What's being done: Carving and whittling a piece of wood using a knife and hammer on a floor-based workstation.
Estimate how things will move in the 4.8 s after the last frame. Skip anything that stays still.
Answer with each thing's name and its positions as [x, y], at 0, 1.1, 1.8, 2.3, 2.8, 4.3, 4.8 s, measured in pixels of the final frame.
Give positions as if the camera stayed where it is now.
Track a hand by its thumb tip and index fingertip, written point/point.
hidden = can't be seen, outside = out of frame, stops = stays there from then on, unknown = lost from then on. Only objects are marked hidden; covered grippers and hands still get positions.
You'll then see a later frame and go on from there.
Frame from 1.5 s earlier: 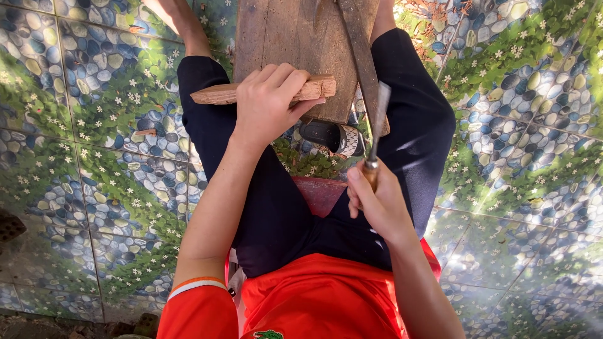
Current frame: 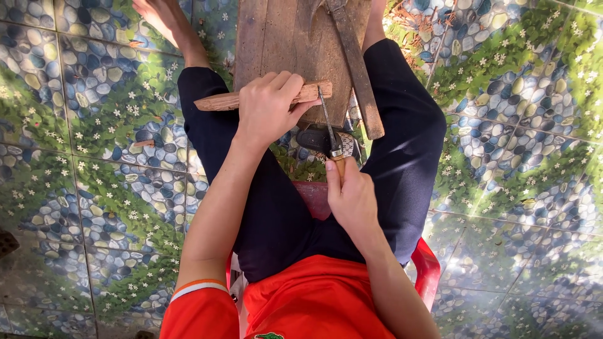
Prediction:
wooden-handled chisel: [335, 149] [333, 153] [333, 150] [334, 143] [346, 137] [337, 123] [333, 152]
left hand: [315, 101]/[298, 89] [317, 103]/[297, 94] [318, 95]/[288, 92] [320, 95]/[293, 91] [318, 91]/[293, 85] [312, 110]/[298, 103] [313, 102]/[293, 96]
right hand: [329, 162]/[337, 178] [338, 164]/[325, 189] [338, 164]/[329, 189] [336, 155]/[327, 182] [344, 150]/[355, 165] [330, 137]/[347, 150] [332, 164]/[329, 180]

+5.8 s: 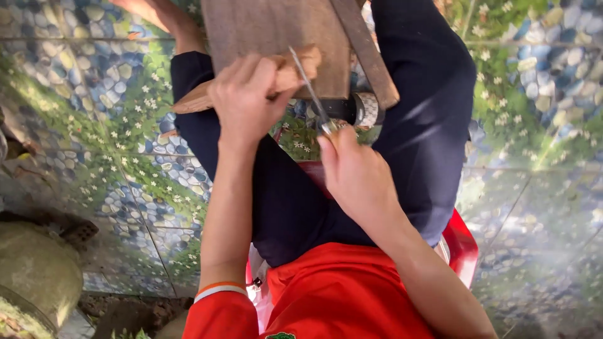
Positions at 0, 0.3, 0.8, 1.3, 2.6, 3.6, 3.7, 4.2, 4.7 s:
flat carved wood piece: [248, 82] [244, 80] [244, 82] [245, 94] [257, 90] [260, 96] [258, 95] stops
wooden-handled chisel: [326, 123] [339, 135] [343, 126] [328, 112] [353, 137] [348, 142] [350, 138] [347, 143] [368, 148]
left hand: [299, 71]/[277, 64] [304, 69]/[274, 67] [303, 68]/[274, 63] [287, 82]/[278, 82] [310, 81]/[289, 78] [312, 88]/[290, 87] [313, 76]/[284, 82] [311, 78]/[282, 79] [305, 81]/[279, 79]
right hand: [324, 145]/[340, 143] [335, 158]/[347, 156] [342, 142]/[348, 143] [324, 133]/[339, 132] [360, 146]/[352, 173] [343, 151]/[356, 170] [344, 156]/[354, 162] [344, 160]/[354, 167] [362, 171]/[373, 180]

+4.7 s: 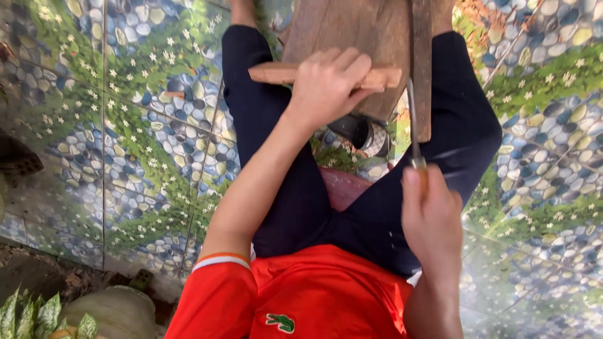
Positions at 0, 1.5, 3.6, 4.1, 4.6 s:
flat carved wood piece: [325, 75] [330, 59] [298, 99] [305, 35] [493, 181]
wooden-handled chisel: [417, 157] [520, 119] [437, 127] [462, 88] [474, 104]
left hand: [376, 81]/[358, 69] [380, 72]/[362, 56] [331, 112]/[331, 96] [342, 51]/[340, 35] [490, 210]/[499, 202]
right hand: [408, 175]/[410, 187] [525, 114]/[499, 118] [430, 133]/[423, 132] [454, 99]/[437, 102] unknown

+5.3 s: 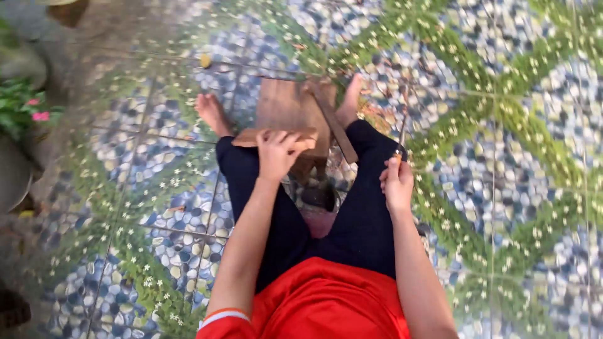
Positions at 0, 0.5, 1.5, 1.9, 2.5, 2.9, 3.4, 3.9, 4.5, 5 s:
flat carved wood piece: [274, 139] [272, 142] [285, 136] [286, 136] [285, 135] [282, 133] stops
wooden-handled chisel: [399, 153] [359, 176] [328, 158] [330, 162] [367, 170] [328, 161] [327, 156] [326, 156] [329, 175] [337, 165]
left hand: [303, 149]/[300, 136] [308, 150]/[298, 139] [313, 142]/[308, 130] [312, 143]/[307, 130] [311, 142]/[307, 129] [311, 142]/[306, 130] [308, 142]/[306, 133] [311, 140]/[306, 130] [315, 136]/[304, 126] [314, 133]/[303, 125]
right hand: [396, 161]/[388, 166] [358, 187]/[343, 190] [334, 170]/[325, 179] [330, 172]/[325, 180] [375, 187]/[377, 180] [328, 170]/[322, 182] [321, 168]/[328, 174] [320, 171]/[325, 175] [323, 186]/[329, 189] [339, 170]/[339, 184]

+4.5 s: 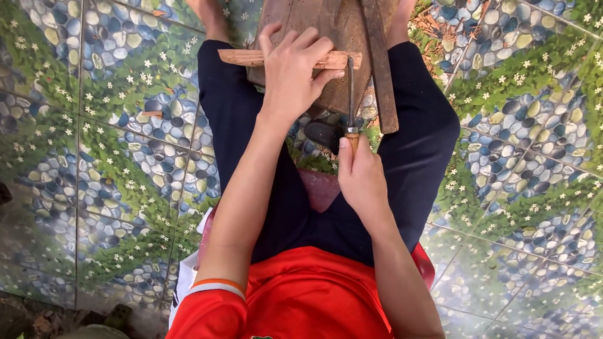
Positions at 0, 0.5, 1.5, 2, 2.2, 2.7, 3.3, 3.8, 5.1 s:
flat carved wood piece: [290, 59] [289, 59] [308, 38] [285, 59] [285, 62] [289, 67] [284, 67] [283, 74] [289, 72]
wooden-handled chisel: [351, 128] [366, 118] [461, 147] [368, 117] [351, 103] [353, 103] [346, 114] [354, 141] [357, 129]
left hand: [340, 69]/[326, 52] [340, 64]/[325, 51] [299, 46]/[281, 32] [331, 70]/[318, 52] [325, 73]/[320, 54] [323, 74]/[320, 62] [327, 74]/[319, 61] [328, 90]/[317, 70] [346, 110]/[356, 90]
right hand: [343, 144]/[348, 147] [369, 127]/[365, 144] [460, 156]/[433, 157] [362, 135]/[349, 136] [351, 115]/[338, 129] [344, 117]/[349, 126] [337, 131]/[344, 138] [363, 154]/[344, 153] [357, 155]/[364, 133]

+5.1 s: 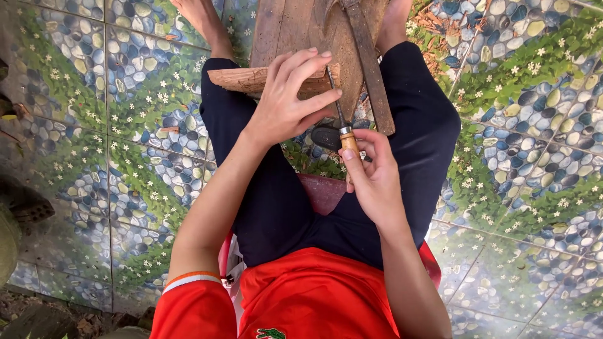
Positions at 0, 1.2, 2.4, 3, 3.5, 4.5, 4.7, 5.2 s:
wooden-handled chisel: [345, 129] [336, 124] [333, 130] [331, 121] [332, 123] [331, 123] [329, 116] [332, 115]
claw hammer: [367, 58] [368, 52] [393, 242] [400, 213] [398, 212] [395, 227] [398, 236] [399, 234]
left hand: [334, 112]/[340, 91] [336, 101]/[340, 88] [334, 105]/[336, 93] [331, 100]/[334, 88] [330, 101]/[334, 89] [329, 97]/[332, 81] [328, 93]/[330, 79] [331, 88]/[332, 76]
right hand: [346, 155]/[353, 133] [372, 98]/[389, 90] [443, 206]/[449, 211] [452, 202]/[453, 209] [455, 205]/[451, 208] [449, 206]/[449, 209] [450, 204]/[449, 203] [451, 194]/[449, 201]

